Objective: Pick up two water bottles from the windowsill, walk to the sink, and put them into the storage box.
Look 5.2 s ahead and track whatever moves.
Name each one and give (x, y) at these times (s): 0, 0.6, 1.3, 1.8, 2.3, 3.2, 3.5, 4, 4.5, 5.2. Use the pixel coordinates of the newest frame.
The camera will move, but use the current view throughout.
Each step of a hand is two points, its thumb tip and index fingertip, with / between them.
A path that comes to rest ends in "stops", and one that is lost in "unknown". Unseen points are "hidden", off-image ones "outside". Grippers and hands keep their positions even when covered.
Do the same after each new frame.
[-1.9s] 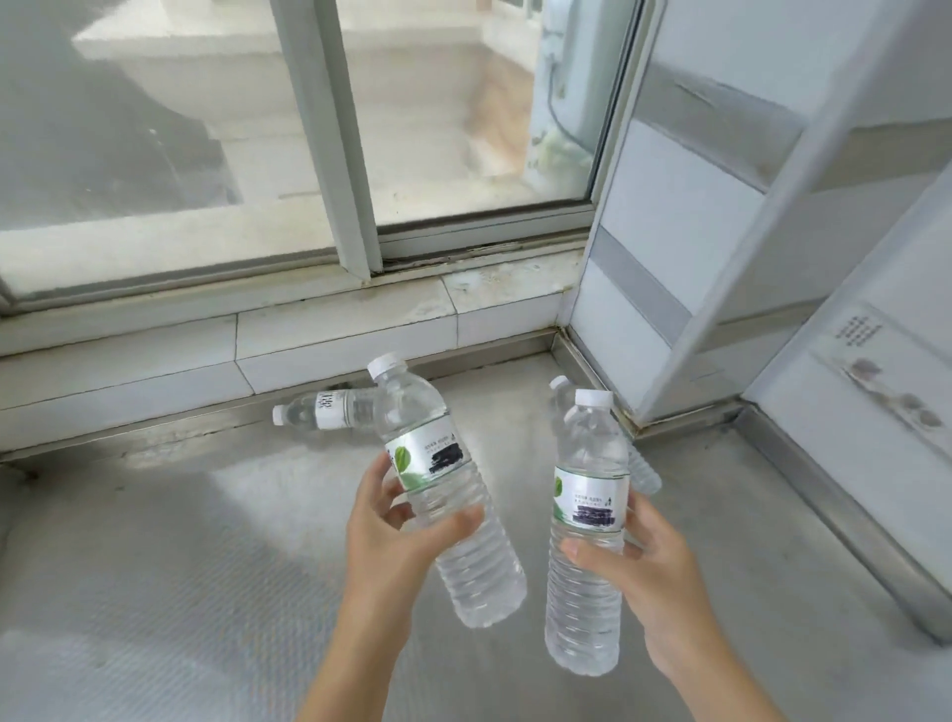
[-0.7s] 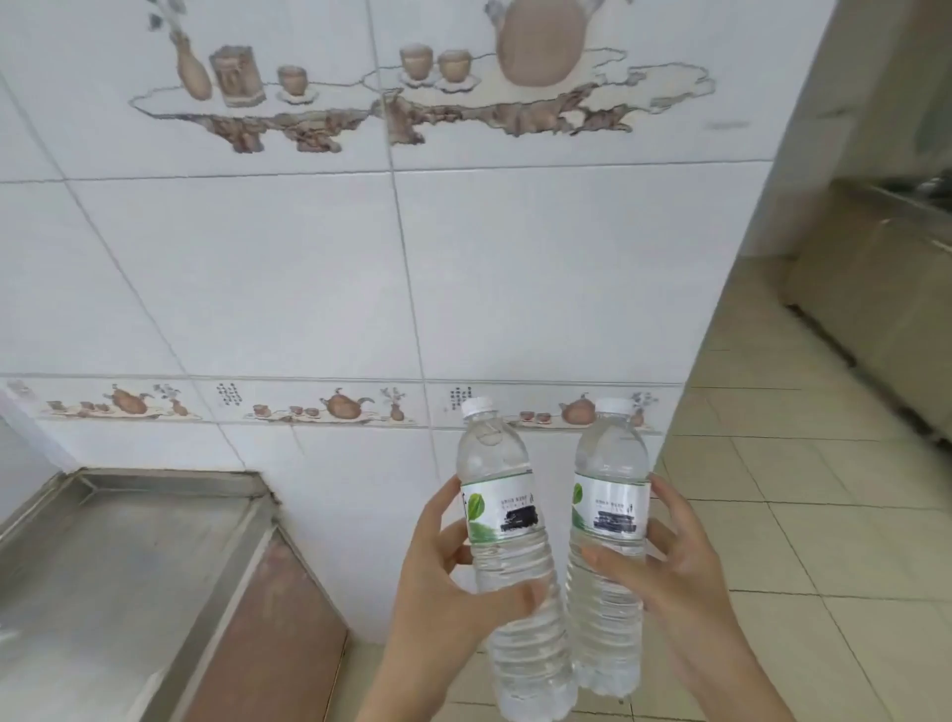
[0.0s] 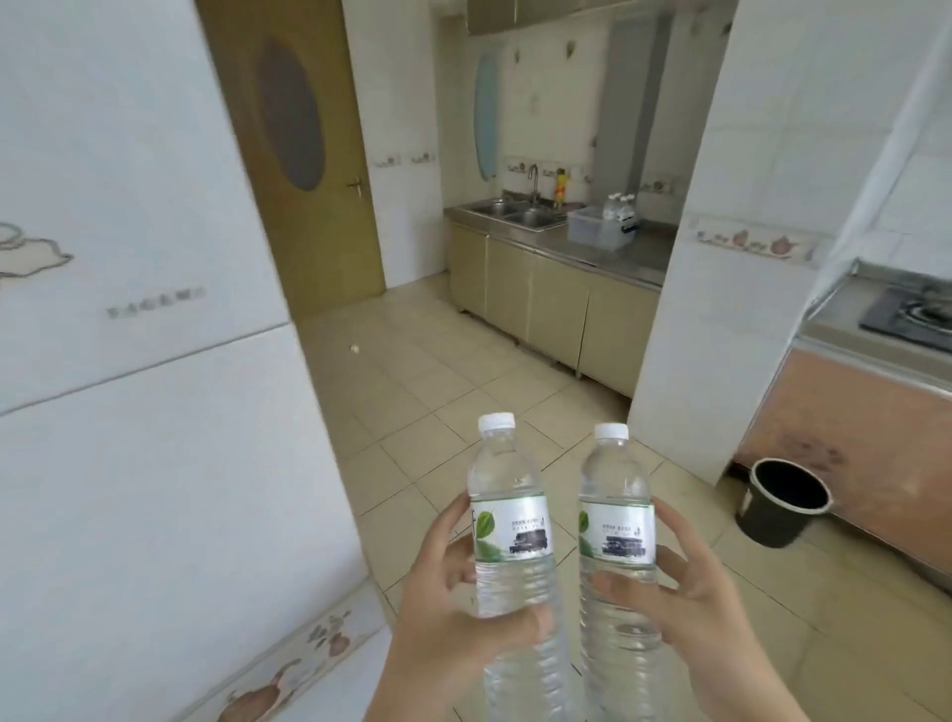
clear water bottle with white cap: (515, 578) (641, 309) (585, 217) (563, 183) (554, 168) (554, 155) (569, 157) (587, 164) (591, 179) (590, 178)
clear water bottle with white cap: (617, 581) (682, 353) (614, 250) (589, 216) (574, 199) (571, 178) (585, 177) (600, 187) (605, 204) (603, 197)
left hand: (553, 639)/(486, 495) (638, 379)/(595, 324) (590, 268)/(566, 239) (570, 225)/(553, 206) (560, 206)/(547, 188) (561, 187)/(558, 174) (575, 189)/(573, 175) (595, 190)/(592, 184) (596, 207)/(595, 195) (596, 201)/(600, 191)
right hand: (600, 602)/(636, 491) (673, 364)/(686, 325) (608, 262)/(621, 240) (586, 221)/(599, 212) (568, 206)/(580, 195) (566, 182)/(584, 176) (579, 186)/(594, 173) (593, 195)/(608, 185) (598, 209)/(611, 202) (600, 200)/(612, 189)

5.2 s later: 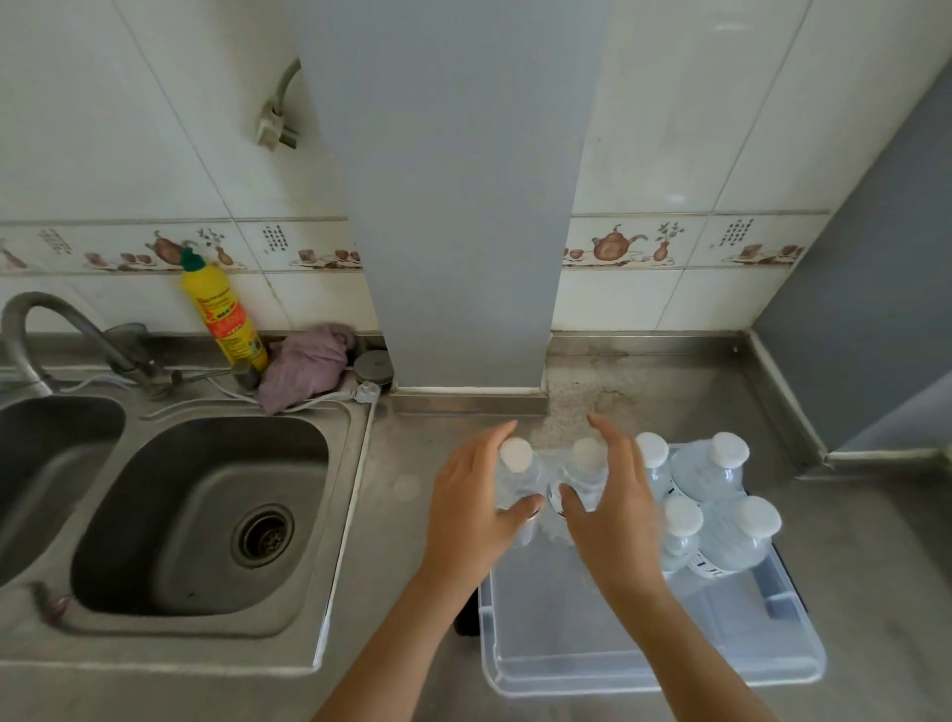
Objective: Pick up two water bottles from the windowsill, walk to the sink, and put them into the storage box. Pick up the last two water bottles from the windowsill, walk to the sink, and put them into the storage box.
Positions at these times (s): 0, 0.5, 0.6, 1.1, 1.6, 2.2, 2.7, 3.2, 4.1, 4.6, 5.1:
left hand: (546, 499)/(513, 426) (562, 499)/(557, 441) (589, 525)/(588, 461) outside unknown
right hand: (560, 489)/(589, 419) (620, 527)/(651, 471) (658, 563)/(704, 502) outside unknown

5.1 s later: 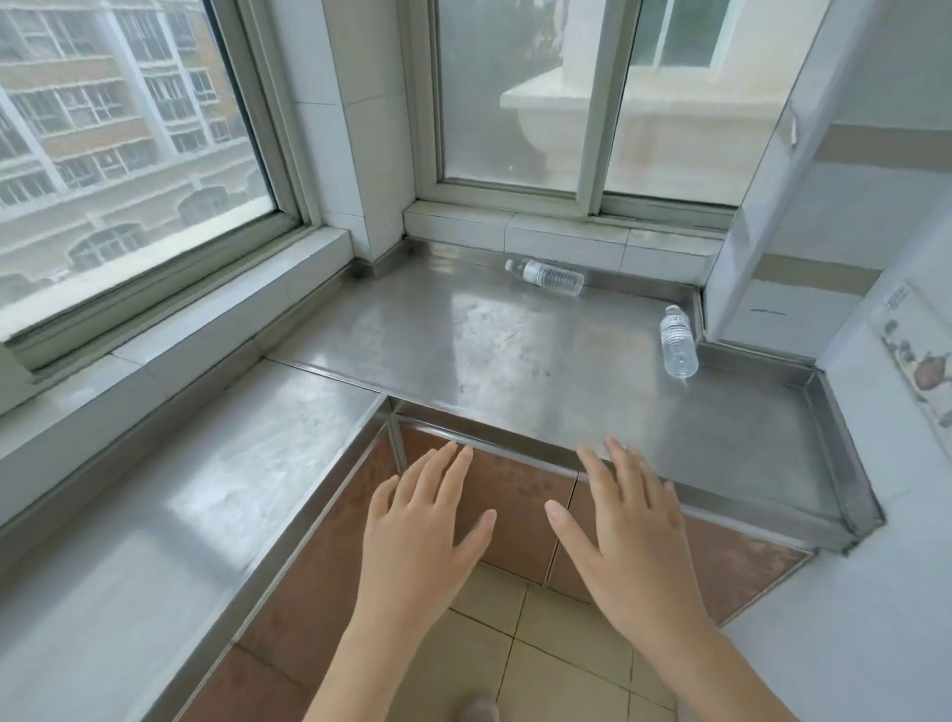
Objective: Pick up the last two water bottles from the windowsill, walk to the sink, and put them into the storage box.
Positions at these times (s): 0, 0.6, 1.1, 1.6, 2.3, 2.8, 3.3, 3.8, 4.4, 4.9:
clear water bottle with white cap: (547, 275) (547, 275) (547, 275) (547, 275) (549, 274) (594, 262) (662, 267) (808, 433) outside hidden
clear water bottle with white cap: (678, 342) (678, 342) (678, 342) (663, 347) (632, 298) (648, 292) (720, 334) (898, 575) hidden hidden
left hand: (490, 516)/(464, 456) (562, 321)/(550, 298) (626, 289)/(613, 278) (610, 298)/(597, 287) (566, 264)/(547, 279) (604, 271)/(589, 255) (663, 291)/(668, 252) (784, 475)/(847, 415) outside unknown
right hand: (557, 502)/(579, 445) (593, 314)/(614, 303) (656, 325)/(672, 308) (649, 337)/(674, 312) (618, 283)/(647, 270) (631, 273)/(670, 259) (697, 307)/(767, 290) (860, 508)/outside unknown

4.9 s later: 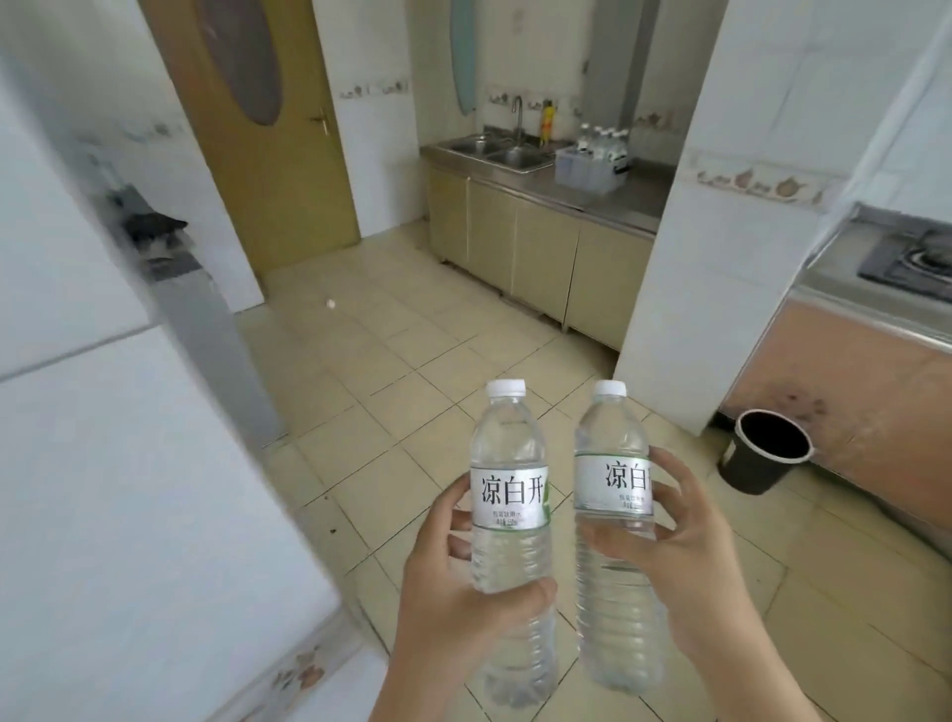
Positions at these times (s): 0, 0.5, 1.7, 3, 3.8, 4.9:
clear water bottle with white cap: (512, 542) (608, 342) (591, 159) (557, 110) (576, 117) (580, 136)
clear water bottle with white cap: (616, 536) (676, 355) (623, 171) (573, 122) (588, 117) (588, 134)
left hand: (552, 605)/(491, 483) (631, 382)/(589, 324) (601, 179)/(579, 158) (563, 123)/(555, 110) (580, 128)/(578, 117) (582, 146)/(584, 131)
right hand: (576, 548)/(634, 450) (651, 365)/(689, 313) (611, 183)/(629, 157) (566, 128)/(583, 116) (581, 123)/(598, 116) (584, 145)/(594, 130)

